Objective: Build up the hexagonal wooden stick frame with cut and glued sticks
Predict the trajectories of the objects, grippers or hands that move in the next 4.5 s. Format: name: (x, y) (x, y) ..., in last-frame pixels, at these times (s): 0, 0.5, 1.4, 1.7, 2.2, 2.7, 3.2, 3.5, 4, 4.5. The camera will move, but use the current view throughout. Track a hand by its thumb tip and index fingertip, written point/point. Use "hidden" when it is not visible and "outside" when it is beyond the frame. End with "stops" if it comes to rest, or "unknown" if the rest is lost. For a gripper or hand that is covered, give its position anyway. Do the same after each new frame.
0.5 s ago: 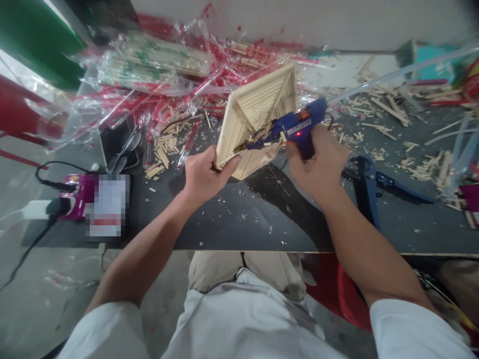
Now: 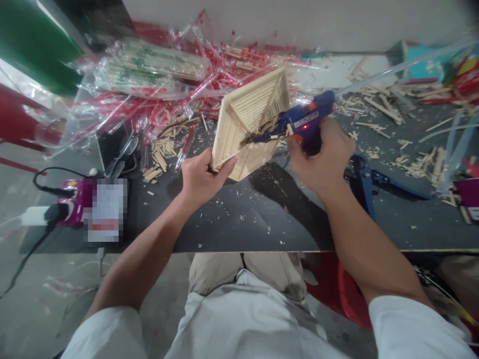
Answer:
hexagonal wooden stick frame: (251, 125) (255, 126) (252, 125) (252, 126) (251, 126) (245, 149) (205, 170) (205, 147) (195, 146) (196, 149)
blue hot glue gun: (305, 119) (306, 121) (305, 120) (310, 116) (315, 116) (336, 106) (324, 111) (309, 119) (282, 129) (278, 129)
left hand: (233, 160)/(215, 171) (235, 162)/(212, 175) (234, 161)/(215, 173) (234, 161)/(216, 172) (235, 161)/(217, 170) (227, 152)/(214, 147) (217, 153)/(198, 97) (239, 121)/(214, 106) (255, 109)/(211, 88) (237, 131)/(218, 92)
right hand: (288, 136)/(298, 132) (281, 140)/(296, 135) (288, 142)/(295, 134) (296, 142)/(304, 134) (305, 139)/(310, 129) (287, 137)/(325, 123) (288, 137)/(310, 130) (280, 141)/(302, 134) (264, 149)/(276, 143) (266, 148)/(275, 147)

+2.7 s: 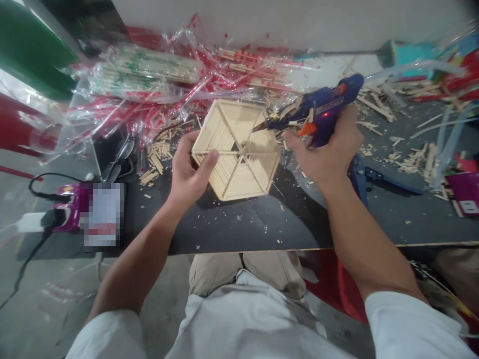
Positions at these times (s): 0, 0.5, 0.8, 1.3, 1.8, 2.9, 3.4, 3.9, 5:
hexagonal wooden stick frame: (239, 151) (199, 173) (198, 151) (191, 150) (193, 152) (194, 154) (193, 151) stops
blue hot glue gun: (326, 106) (315, 112) (301, 120) (276, 130) (272, 130) (296, 125) (278, 130) (279, 129) (298, 120)
left hand: (221, 153)/(209, 149) (210, 155)/(191, 101) (231, 123)/(207, 109) (245, 112)/(203, 92) (230, 133)/(210, 95) (221, 132)/(209, 95) (223, 134)/(207, 93) (217, 134)/(201, 94) (216, 125)/(197, 91)
right hand: (280, 138)/(317, 122) (281, 137)/(303, 130) (274, 141)/(296, 134) (259, 150)/(270, 143) (261, 149)/(270, 148) (259, 150)/(285, 133) (259, 149)/(269, 140) (265, 147)/(270, 137) (282, 139)/(289, 131)

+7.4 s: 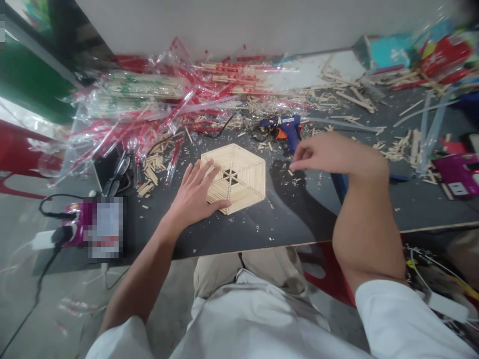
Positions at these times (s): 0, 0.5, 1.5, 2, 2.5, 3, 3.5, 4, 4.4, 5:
hexagonal wooden stick frame: (231, 178) (240, 184) (239, 183) (235, 177) stops
short wooden stick piece: (290, 171) (277, 166) (259, 151) (245, 177) (239, 175) (242, 176) stops
left hand: (229, 203)/(221, 167) (232, 203)/(228, 171) (229, 177)/(231, 178) (248, 213)/(243, 179) (239, 190)/(239, 183) (238, 177)/(239, 184) (237, 178)/(238, 184) (238, 177)/(237, 184) stops
right hand: (290, 170)/(296, 168) (280, 162)/(282, 165) (264, 153)/(265, 154) (249, 186)/(251, 189) (245, 181)/(243, 186) (243, 181)/(244, 184) (250, 181)/(246, 184) stops

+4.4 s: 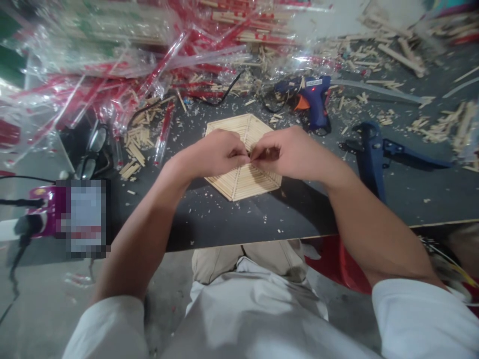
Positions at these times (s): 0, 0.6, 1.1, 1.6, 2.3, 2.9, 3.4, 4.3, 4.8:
short wooden stick piece: (249, 158) (249, 158) (249, 159) (249, 160) (243, 158) (247, 145) (247, 144) (244, 144) (242, 142)
left hand: (244, 159)/(238, 167) (240, 162)/(237, 169) (240, 164)/(236, 169) (240, 165)/(237, 170) (234, 162)/(234, 166) (236, 151)/(238, 159) (236, 151)/(239, 158) (226, 153)/(237, 156) (224, 149)/(233, 154)
right hand: (255, 164)/(253, 166) (256, 166)/(251, 167) (251, 167)/(251, 167) (250, 167)/(251, 167) (249, 167)/(246, 167) (242, 151)/(249, 149) (243, 153)/(249, 150) (236, 151)/(247, 150) (237, 150)/(244, 147)

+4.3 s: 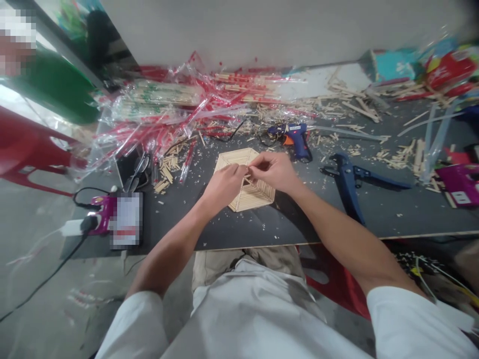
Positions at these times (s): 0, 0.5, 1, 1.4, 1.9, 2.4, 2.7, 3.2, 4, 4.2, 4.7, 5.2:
dark blue cutter: (350, 177) (350, 177) (350, 177) (350, 177) (350, 177) (350, 177) (352, 184) (289, 188) (272, 191) (272, 191) (271, 191) (268, 184)
short wooden stick piece: (248, 168) (247, 167) (247, 167) (246, 166) (247, 164) hidden hidden hidden (257, 173) (257, 173) (257, 173) (255, 169)
left hand: (235, 174)/(243, 176) (233, 171)/(239, 175) (233, 171)/(240, 173) (233, 171)/(239, 173) (240, 168)/(242, 171) (248, 171)/(246, 176) (247, 171)/(247, 176) (250, 173)/(250, 177) (253, 175)/(251, 178) (252, 175)/(251, 178) (253, 176)/(250, 180) (247, 174)/(250, 180)
right hand: (242, 173)/(250, 172) (243, 172)/(248, 170) (241, 171)/(248, 170) (240, 171)/(246, 170) (248, 164)/(250, 161) (344, 196)/(374, 168) (354, 200)/(362, 184) (283, 202)/(288, 208) (269, 205)/(265, 198) (268, 206)/(266, 198) (267, 205)/(266, 199) (271, 194)/(272, 212)

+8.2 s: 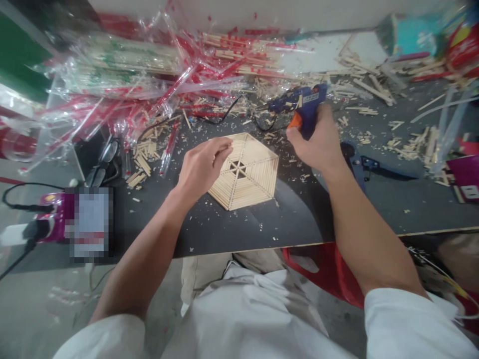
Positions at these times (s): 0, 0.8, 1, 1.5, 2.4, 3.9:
blue hot glue gun: (306, 104) (269, 139) (268, 142) (267, 142) (277, 135) (285, 125)
short wooden stick piece: hidden hidden (223, 138) (227, 142) (229, 144) (232, 150)
left hand: (228, 151)/(233, 144) (220, 143)/(222, 133) (219, 138)/(221, 135) (225, 143)/(228, 143) (227, 145)/(228, 143) (226, 150)/(229, 152)
right hand: (283, 128)/(295, 110) (270, 153)/(278, 149) (267, 154)/(274, 151) (266, 154)/(274, 152) (275, 150)/(285, 148) (273, 148)/(286, 136)

